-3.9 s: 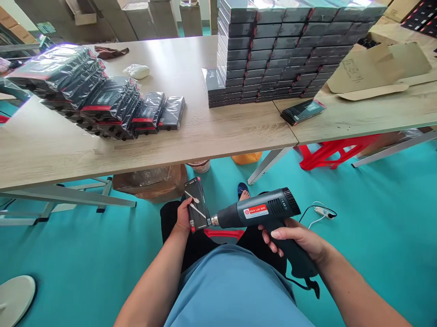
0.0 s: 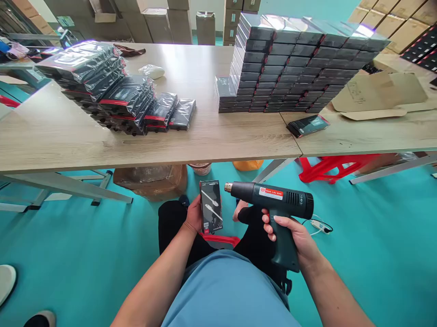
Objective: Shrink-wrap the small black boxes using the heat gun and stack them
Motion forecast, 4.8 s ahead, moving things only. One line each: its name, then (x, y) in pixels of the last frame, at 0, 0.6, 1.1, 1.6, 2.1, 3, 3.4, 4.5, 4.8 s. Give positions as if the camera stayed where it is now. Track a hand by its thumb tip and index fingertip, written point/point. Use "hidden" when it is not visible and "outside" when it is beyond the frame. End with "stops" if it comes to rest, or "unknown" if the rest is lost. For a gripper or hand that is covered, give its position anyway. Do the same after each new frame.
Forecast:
black heat gun: (277, 203) (262, 200) (262, 190) (255, 182) (254, 205) (258, 208) (248, 209) (264, 205) (268, 211)
small black box with red trim and cable picture: (211, 206) (213, 209) (214, 209) (209, 210) (206, 205) (194, 197) (193, 196) (194, 197) (191, 196)
left hand: (203, 193)/(217, 194) (206, 196)/(217, 198) (205, 194)/(218, 199) (201, 194)/(215, 198) (198, 191)/(211, 194) (179, 190)/(189, 188) (179, 190)/(187, 188) (184, 192)/(190, 187) (186, 196)/(187, 191)
right hand: (273, 217)/(265, 212) (259, 212)/(253, 208) (252, 213)/(249, 211) (251, 202)/(253, 204) (256, 234)/(255, 230) (249, 232)/(245, 229) (241, 228)/(238, 223) (259, 221)/(253, 217) (265, 230)/(257, 224)

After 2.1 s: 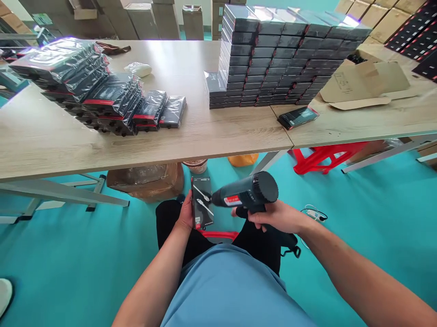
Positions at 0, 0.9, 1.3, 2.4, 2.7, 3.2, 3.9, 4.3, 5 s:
black heat gun: (247, 197) (251, 200) (242, 202) (257, 197) (261, 202) (254, 206) (249, 187) (248, 180) (240, 219)
small black box with red trim and cable picture: (202, 202) (190, 195) (188, 195) (190, 195) (186, 194) (187, 195) (202, 206) stops
left hand: (193, 189)/(206, 191) (173, 189)/(184, 187) (173, 190)/(181, 186) (179, 191)/(184, 185) (181, 195)/(182, 190) (183, 197)/(183, 193) (199, 207)/(200, 199) (198, 207)/(200, 199) unknown
right hand: (250, 224)/(249, 221) (243, 224)/(240, 221) (235, 220)/(233, 216) (252, 213)/(247, 209) (259, 220)/(251, 216) (252, 223)/(247, 219) (243, 204)/(239, 203) (244, 196)/(241, 197) (243, 240)/(244, 236)

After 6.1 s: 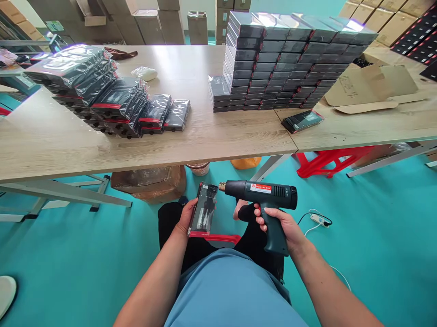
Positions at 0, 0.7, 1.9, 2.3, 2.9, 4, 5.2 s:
black heat gun: (266, 198) (237, 202) (228, 212) (242, 203) (244, 200) (257, 200) (253, 208)
small black box with red trim and cable picture: (203, 210) hidden (188, 197) stops
right hand: (263, 209)/(256, 206) (238, 224)/(239, 224) (230, 237)/(232, 236) (234, 228)/(232, 225) (234, 219)/(233, 217) (253, 216)/(247, 212) (249, 230)/(246, 228)

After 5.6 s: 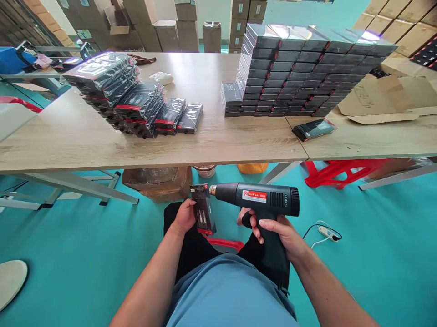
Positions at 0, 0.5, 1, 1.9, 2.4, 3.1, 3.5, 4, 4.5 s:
black heat gun: (263, 203) (279, 203) (253, 203) (269, 201) (252, 199) (252, 201) (247, 198) (251, 198) (251, 223)
small black box with red trim and cable picture: (203, 210) (206, 198) (203, 202) (205, 200) (202, 200) (198, 196) (199, 198) (202, 204) (194, 203)
left hand: (196, 202)/(199, 198) (204, 206)/(202, 196) (203, 207)/(204, 198) (200, 204)/(203, 196) (198, 204)/(203, 195) (198, 201)/(199, 193) (200, 202)/(203, 194) (197, 199)/(199, 197) (187, 192)/(196, 193)
right hand: (258, 221)/(251, 214) (274, 220)/(268, 215) (251, 222)/(248, 219) (267, 214)/(262, 212) (245, 223)/(243, 219) (251, 218)/(248, 216) (244, 219)/(242, 215) (247, 219)/(243, 215) (252, 245)/(249, 240)

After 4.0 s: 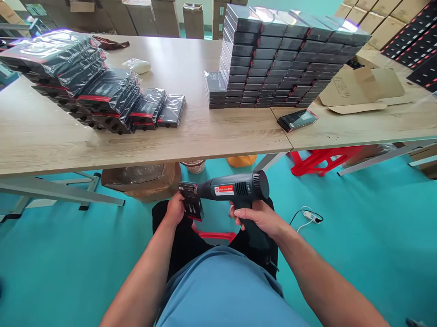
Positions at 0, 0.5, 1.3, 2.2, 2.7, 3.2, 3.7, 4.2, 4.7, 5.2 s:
black heat gun: (238, 193) (240, 217) (226, 190) (246, 195) (237, 202) (233, 207) (246, 208) (222, 192) (225, 184) (234, 194)
small black box with red trim and cable picture: (191, 202) (182, 202) (191, 209) (187, 202) (185, 199) (181, 199) (181, 198) (191, 210) (189, 213) (188, 206)
left hand: (185, 198)/(187, 195) (175, 190)/(185, 191) (185, 197)/(194, 194) unknown
right hand: (234, 214)/(231, 210) (241, 238)/(238, 234) (226, 209)/(226, 208) (264, 208)/(263, 212) (228, 220)/(226, 219) (231, 227)/(228, 226) (245, 227)/(240, 223) (221, 216)/(220, 214) (223, 203)/(222, 203) (228, 216)/(228, 215)

